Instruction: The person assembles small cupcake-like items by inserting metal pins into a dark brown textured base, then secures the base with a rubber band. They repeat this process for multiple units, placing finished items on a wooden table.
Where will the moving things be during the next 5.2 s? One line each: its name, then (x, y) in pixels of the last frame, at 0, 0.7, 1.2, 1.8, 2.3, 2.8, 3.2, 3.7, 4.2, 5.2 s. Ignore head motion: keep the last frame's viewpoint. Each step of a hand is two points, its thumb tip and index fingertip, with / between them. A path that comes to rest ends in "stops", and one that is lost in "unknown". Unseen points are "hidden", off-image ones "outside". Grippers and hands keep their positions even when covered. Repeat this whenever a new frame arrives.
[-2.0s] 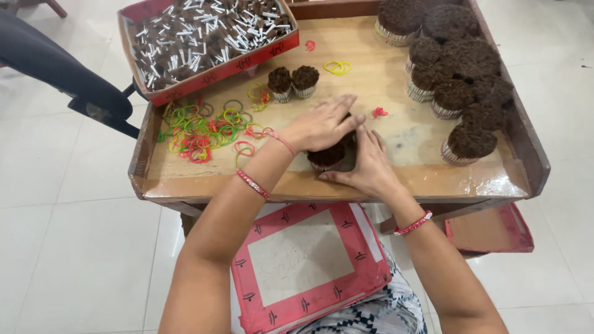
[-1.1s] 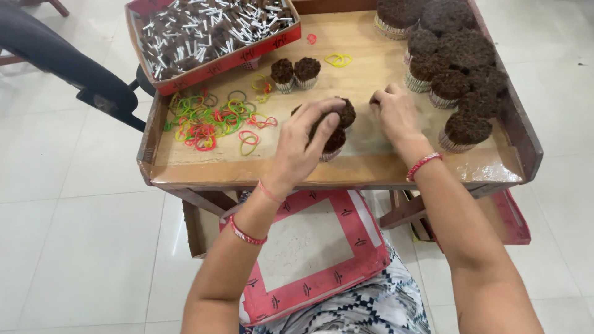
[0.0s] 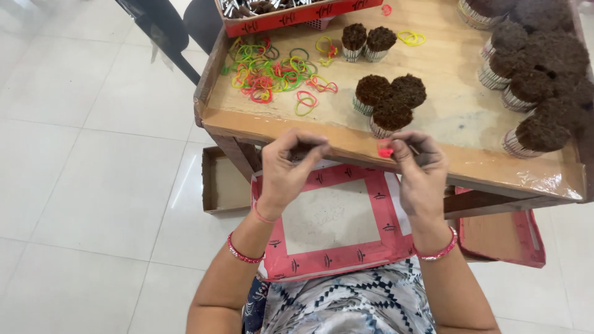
red rubber band: (385, 150) (352, 153) (390, 201) (405, 215) (375, 225) (366, 219) (393, 162) (387, 135) hidden hidden
left hand: (323, 148)/(322, 141) (337, 153)/(339, 147) (362, 204)/(367, 197) (396, 216)/(401, 205) (368, 227)/(371, 206) (338, 214)/(335, 199) (340, 161)/(367, 133) (351, 95)/(365, 84) (354, 92)/(355, 82) (381, 133)/(376, 61)
right hand: (396, 142)/(397, 137) (361, 149)/(363, 142) (414, 206)/(415, 198) (397, 221)/(399, 209) (370, 237)/(369, 217) (402, 219)/(394, 210) (423, 195)/(428, 155) (408, 137)/(412, 93) (407, 133)/(410, 100) (390, 141)/(413, 96)

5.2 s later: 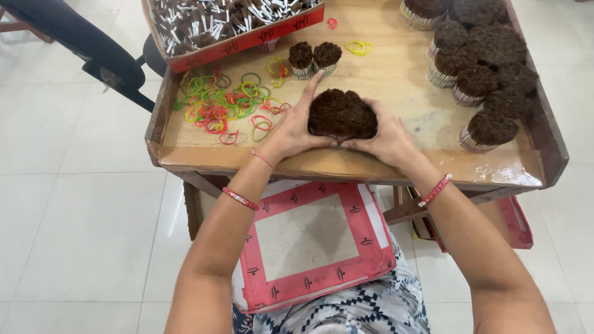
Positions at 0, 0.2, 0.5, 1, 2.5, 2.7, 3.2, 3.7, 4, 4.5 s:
bundle of brown sticks with white ends: (342, 116) (332, 109) (334, 108) (340, 115) (332, 115) (331, 116) (325, 121) (330, 122) (326, 120) (323, 116)
left hand: (334, 143)/(316, 70) (314, 144)/(305, 72) (329, 145)/(318, 63) (313, 142)/(302, 78) (308, 135)/(283, 103) (305, 131)/(284, 105) (315, 151)/(291, 89) (326, 157)/(312, 80) (315, 153)/(294, 83) (316, 147)/(295, 76)
right hand: (346, 149)/(362, 100) (358, 156)/(370, 100) (342, 146)/(354, 73) (353, 159)/(383, 96) (323, 149)/(356, 83) (324, 149)/(357, 85) (338, 160)/(353, 89) (335, 160)/(340, 88) (337, 158)/(355, 79) (325, 151)/(348, 85)

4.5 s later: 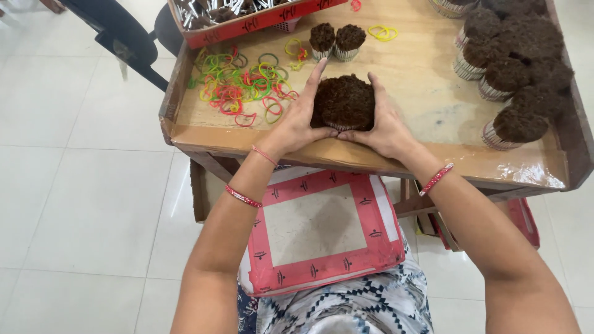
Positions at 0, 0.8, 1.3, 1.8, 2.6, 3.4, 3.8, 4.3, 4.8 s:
bundle of brown sticks with white ends: (345, 103) (347, 102) (380, 145) (378, 159) (363, 110) (362, 105) (370, 112) (383, 142) (392, 147)
dark rubber band: hidden hidden hidden (385, 174) (281, 115) stops
left hand: (336, 135)/(323, 59) (338, 135)/(320, 59) (360, 167)/(391, 144) (371, 213)/(392, 202) (338, 121)/(333, 64) (344, 140)/(337, 66) (351, 134)/(337, 57) (380, 169)/(423, 152) (387, 164)/(401, 147)
right hand: (344, 139)/(374, 72) (345, 138)/(370, 62) (385, 167)/(370, 137) (398, 181)/(368, 157) (368, 148)/(427, 79) (356, 144)/(391, 53) (359, 143)/(386, 76) (392, 153)/(375, 136) (407, 154)/(380, 140)

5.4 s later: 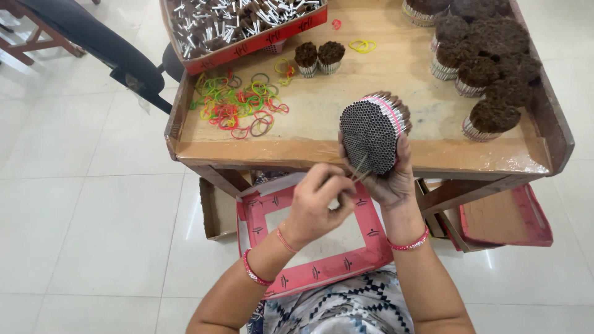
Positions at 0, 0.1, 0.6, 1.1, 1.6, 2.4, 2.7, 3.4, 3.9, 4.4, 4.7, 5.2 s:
bundle of brown sticks with white ends: (374, 133) (373, 130) (376, 104) (334, 109) (334, 108) (335, 107) (358, 127) (361, 142) (371, 140) (347, 106) (347, 106) (336, 108)
dark rubber band: (358, 172) (358, 175) (263, 120) (258, 130) stops
dark rubber band: hidden hidden hidden hidden hidden hidden hidden hidden (359, 175) (276, 133) stops
left hand: (347, 196)/(349, 191) (349, 198)/(349, 193) (278, 137)/(281, 119) (328, 123)/(304, 67) (323, 142)/(314, 68) (316, 128)/(306, 77) (331, 134)/(342, 95) (364, 168)/(377, 149) (346, 192)/(350, 182) (330, 100)/(322, 80) (326, 93)/(316, 81) (329, 131)/(307, 73)
right hand: (406, 139)/(360, 117) (404, 134)/(360, 113) (373, 121)/(386, 85) (348, 147)/(380, 78) (339, 147)/(362, 74) (331, 138)/(347, 71) (360, 142)/(350, 119) (378, 165)/(363, 154) (401, 155)/(356, 127) (331, 143)/(376, 84) (355, 99)/(379, 77) (346, 137)/(377, 82)

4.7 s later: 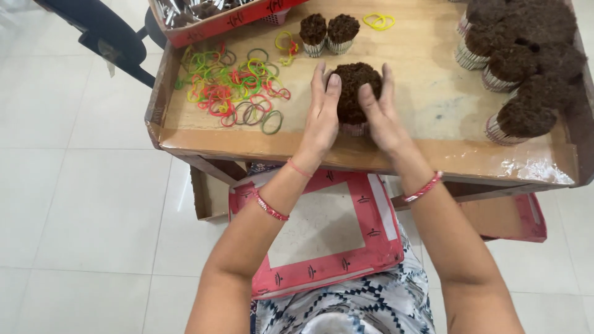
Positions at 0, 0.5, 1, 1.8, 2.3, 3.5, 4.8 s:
bundle of brown sticks with white ends: (355, 95) (343, 98) (350, 91) (349, 101) (355, 92) (353, 104) (335, 111)
left hand: (333, 79)/(321, 62) (333, 124)/(312, 54) (337, 133)/(332, 55) (387, 41)/outside (332, 73)/(319, 53) (348, 137)/(334, 56) (299, 156)/(306, 149)
right hand: (365, 88)/(393, 62) (351, 131)/(391, 69) (346, 131)/(379, 69) (344, 130)/(375, 81) (358, 116)/(381, 81) (361, 136)/(376, 79) (391, 142)/(382, 128)

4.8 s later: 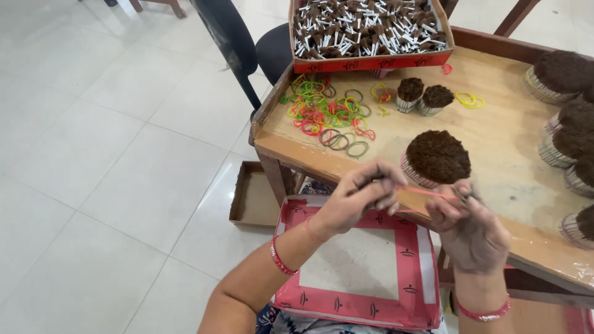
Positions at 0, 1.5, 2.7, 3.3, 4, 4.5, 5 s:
bundle of brown sticks with white ends: (436, 160) (455, 167) (441, 156) (443, 154) (443, 154) (438, 152) (451, 154)
green rubber band: hidden hidden hidden (334, 107) (442, 180) (424, 177) hidden
left hand: (388, 186)/(397, 182) (418, 187)/(428, 133) (410, 176)/(435, 119) (339, 119)/(343, 111) (385, 179)/(405, 171) (401, 139)/(424, 125) (409, 140)/(409, 132)
right hand: (473, 203)/(467, 189) (444, 202)/(494, 171) (419, 184)/(463, 134) (417, 172)/(454, 137) (497, 215)/(494, 204) (454, 187)/(473, 149) (442, 180)/(493, 128)

